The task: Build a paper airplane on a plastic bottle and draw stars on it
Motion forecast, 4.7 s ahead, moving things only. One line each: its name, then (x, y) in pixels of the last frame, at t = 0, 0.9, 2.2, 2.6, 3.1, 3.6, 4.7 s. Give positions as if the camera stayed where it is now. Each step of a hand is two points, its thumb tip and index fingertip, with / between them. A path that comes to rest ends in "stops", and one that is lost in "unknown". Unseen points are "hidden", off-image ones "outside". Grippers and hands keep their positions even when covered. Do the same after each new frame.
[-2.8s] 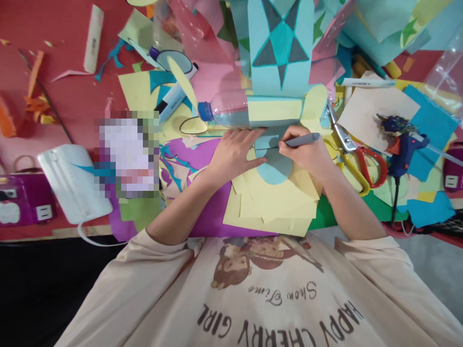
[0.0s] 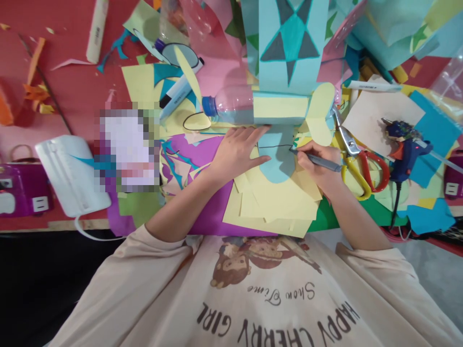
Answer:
grey marker pen: (318, 160) (300, 179) (302, 150) (300, 147) (299, 147) (299, 151) (300, 162)
right hand: (298, 155)/(298, 157) (282, 174)/(283, 179) (289, 152)/(283, 141) (288, 149)/(285, 138) (288, 149)/(284, 139) (288, 151)/(282, 146) (287, 158)/(290, 169)

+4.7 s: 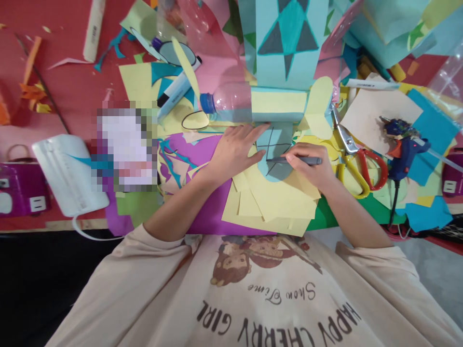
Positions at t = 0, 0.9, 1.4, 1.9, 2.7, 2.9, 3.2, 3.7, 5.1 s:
grey marker pen: (298, 160) (316, 151) (302, 137) (300, 137) (310, 149) (312, 150) (313, 152) (311, 153) (288, 154)
right hand: (285, 156)/(288, 168) (302, 144)/(288, 147) (285, 135)/(285, 132) (285, 135)/(284, 132) (292, 150)/(294, 154) (294, 153)/(297, 158) (295, 157)/(305, 162) (297, 159)/(308, 164) (270, 153)/(267, 154)

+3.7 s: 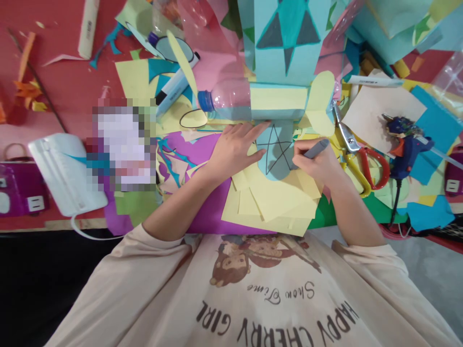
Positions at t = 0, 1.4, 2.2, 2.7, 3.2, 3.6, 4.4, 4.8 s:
grey marker pen: (312, 152) (288, 153) (304, 155) (314, 157) (318, 158) (318, 150) (298, 163) (299, 165)
right hand: (297, 158)/(308, 164) (270, 151)/(267, 153) (285, 159)/(289, 165) (293, 164)/(297, 169) (299, 166)/(304, 171) (297, 144)/(288, 145) (280, 162)/(281, 160) (280, 164)/(280, 163)

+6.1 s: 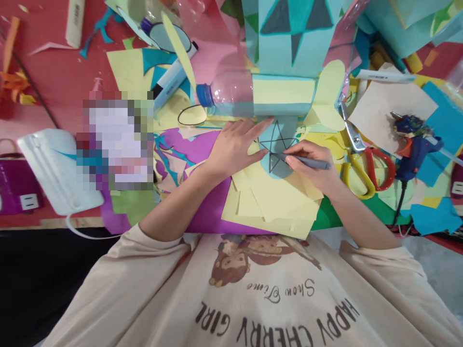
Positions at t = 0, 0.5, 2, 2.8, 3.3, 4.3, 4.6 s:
right hand: (285, 159)/(285, 159) (285, 163)/(285, 165) (286, 157)/(287, 159) (287, 167)/(289, 171) (287, 159)/(286, 161) (285, 167)/(287, 171) (284, 170)/(287, 175)

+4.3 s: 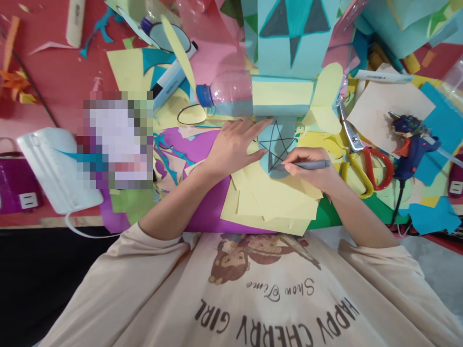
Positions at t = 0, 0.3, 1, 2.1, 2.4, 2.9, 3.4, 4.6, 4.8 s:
right hand: (284, 166)/(286, 170) (283, 169)/(286, 174) (284, 168)/(284, 173) (284, 161)/(285, 165) (284, 165)/(285, 170) (284, 166)/(285, 170) (285, 157)/(285, 160) stops

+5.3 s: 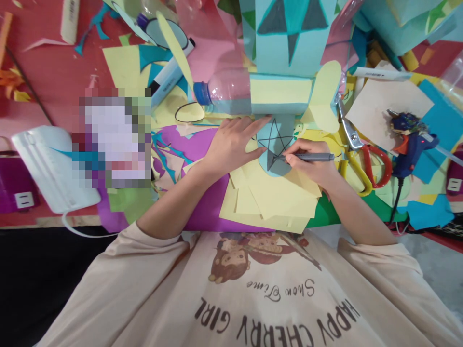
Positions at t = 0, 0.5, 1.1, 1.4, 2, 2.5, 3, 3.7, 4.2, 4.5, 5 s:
grey marker pen: (307, 157) (308, 155) (309, 157) (310, 155) (312, 155) (320, 152) (306, 144) (302, 149) (303, 144) (303, 144) (304, 149)
right hand: (286, 158)/(287, 162) (287, 157)/(288, 161) (287, 158)/(287, 164) (288, 156)/(289, 161) (290, 156)/(291, 161) (293, 149)/(292, 154) (284, 142)/(286, 141) (282, 149)/(284, 152) (283, 143)/(284, 144) (284, 143)/(285, 144) (283, 149)/(287, 154)

